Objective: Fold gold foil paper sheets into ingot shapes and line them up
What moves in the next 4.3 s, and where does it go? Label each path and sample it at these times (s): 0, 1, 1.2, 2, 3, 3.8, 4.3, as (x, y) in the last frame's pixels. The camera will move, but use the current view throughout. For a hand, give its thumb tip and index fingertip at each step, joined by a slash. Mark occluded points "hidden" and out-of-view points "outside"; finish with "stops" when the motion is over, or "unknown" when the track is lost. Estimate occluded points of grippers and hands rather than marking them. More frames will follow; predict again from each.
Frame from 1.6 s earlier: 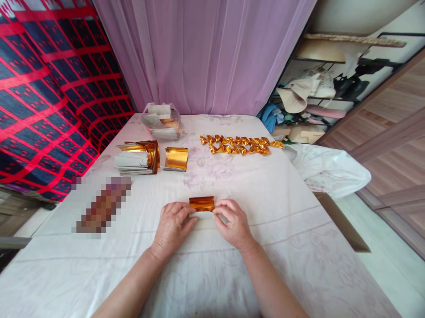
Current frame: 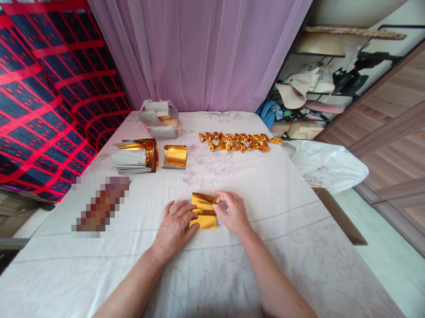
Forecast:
left hand: (195, 223)/(197, 219) (212, 231)/(204, 212) (209, 227)/(202, 211) (193, 215)/(197, 209) (191, 216)/(189, 200) (204, 229)/(205, 214) (202, 231)/(205, 215)
right hand: (218, 204)/(214, 193) (214, 206)/(211, 198) (211, 208)/(209, 199) (206, 215)/(203, 198) (217, 205)/(215, 207) (217, 203)/(214, 199) (225, 215)/(212, 211)

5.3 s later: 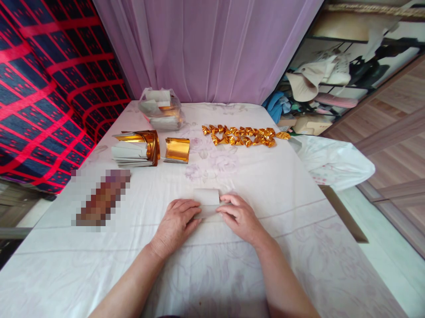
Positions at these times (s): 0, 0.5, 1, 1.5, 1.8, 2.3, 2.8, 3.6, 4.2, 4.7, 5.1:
left hand: (201, 218)/(203, 213) (199, 209)/(200, 207) (198, 209)/(204, 202) (214, 230)/(211, 208) (214, 233)/(211, 208) (214, 233)/(211, 209) (213, 233)/(211, 209) (214, 232)/(211, 208) (210, 232)/(209, 211) (206, 233)/(203, 210) (206, 233)/(203, 210)
right hand: (224, 211)/(216, 213) (218, 205)/(219, 211) (218, 202)/(219, 209) (217, 202)/(219, 209) (218, 202)/(219, 209) (219, 202)/(221, 203) (221, 203)/(215, 202) (219, 203)/(214, 201) (217, 205)/(214, 201) stops

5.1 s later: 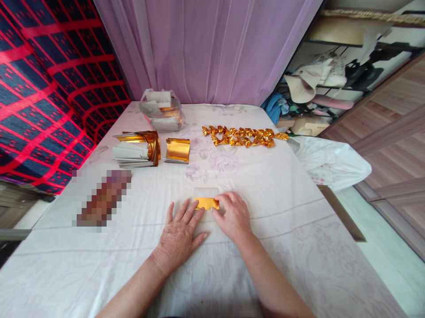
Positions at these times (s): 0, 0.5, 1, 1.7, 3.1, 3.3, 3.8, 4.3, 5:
left hand: (207, 232)/(203, 210) (208, 232)/(204, 210) (206, 231)/(205, 210) (204, 230)/(203, 210) (201, 228)/(199, 207) stops
right hand: (216, 207)/(215, 201) (226, 208)/(216, 201) (213, 205)/(206, 205) (215, 205)/(208, 204) (215, 206)/(212, 207) (219, 206)/(216, 206) (229, 205)/(221, 203) (210, 216)/(204, 204) (214, 222)/(214, 201)

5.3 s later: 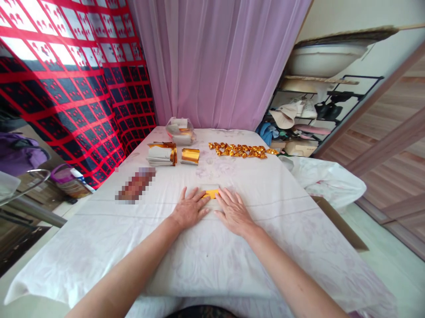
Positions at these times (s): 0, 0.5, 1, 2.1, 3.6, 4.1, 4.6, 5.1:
left hand: (209, 210)/(210, 198) (203, 203)/(205, 199) (205, 201)/(205, 200) (206, 200)/(207, 199) (201, 198)/(204, 196) (202, 199)/(209, 194) stops
right hand: (216, 210)/(215, 194) (219, 203)/(215, 195) (211, 200)/(208, 200) (210, 197)/(208, 201) (213, 193)/(209, 197) stops

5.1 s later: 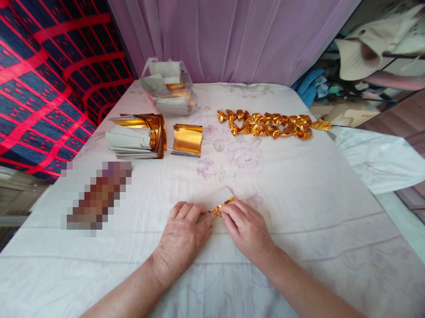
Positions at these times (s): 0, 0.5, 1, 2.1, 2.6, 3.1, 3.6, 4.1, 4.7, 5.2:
right hand: (224, 211)/(219, 214) (224, 211)/(219, 214) (224, 211)/(219, 215) (226, 223)/(221, 218) (232, 228)/(226, 219) (225, 212)/(222, 217) stops

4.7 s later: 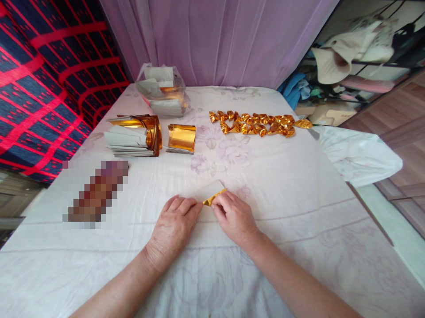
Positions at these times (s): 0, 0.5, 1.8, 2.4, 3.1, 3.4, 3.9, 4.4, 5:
left hand: (195, 214)/(202, 206) (196, 215)/(207, 205) (211, 223)/(211, 205) (205, 218)/(209, 205) (203, 213)/(203, 206) (203, 210)/(203, 205) (203, 210)/(204, 207) (201, 211)/(204, 211) (200, 216)/(205, 211)
right hand: (217, 203)/(215, 209) (217, 203)/(215, 208) (239, 199)/(232, 193) (229, 206)/(219, 198) (220, 211)/(213, 207) (216, 209)/(212, 209) (216, 209)/(212, 213) (212, 213)/(211, 217) (215, 210)/(211, 211)

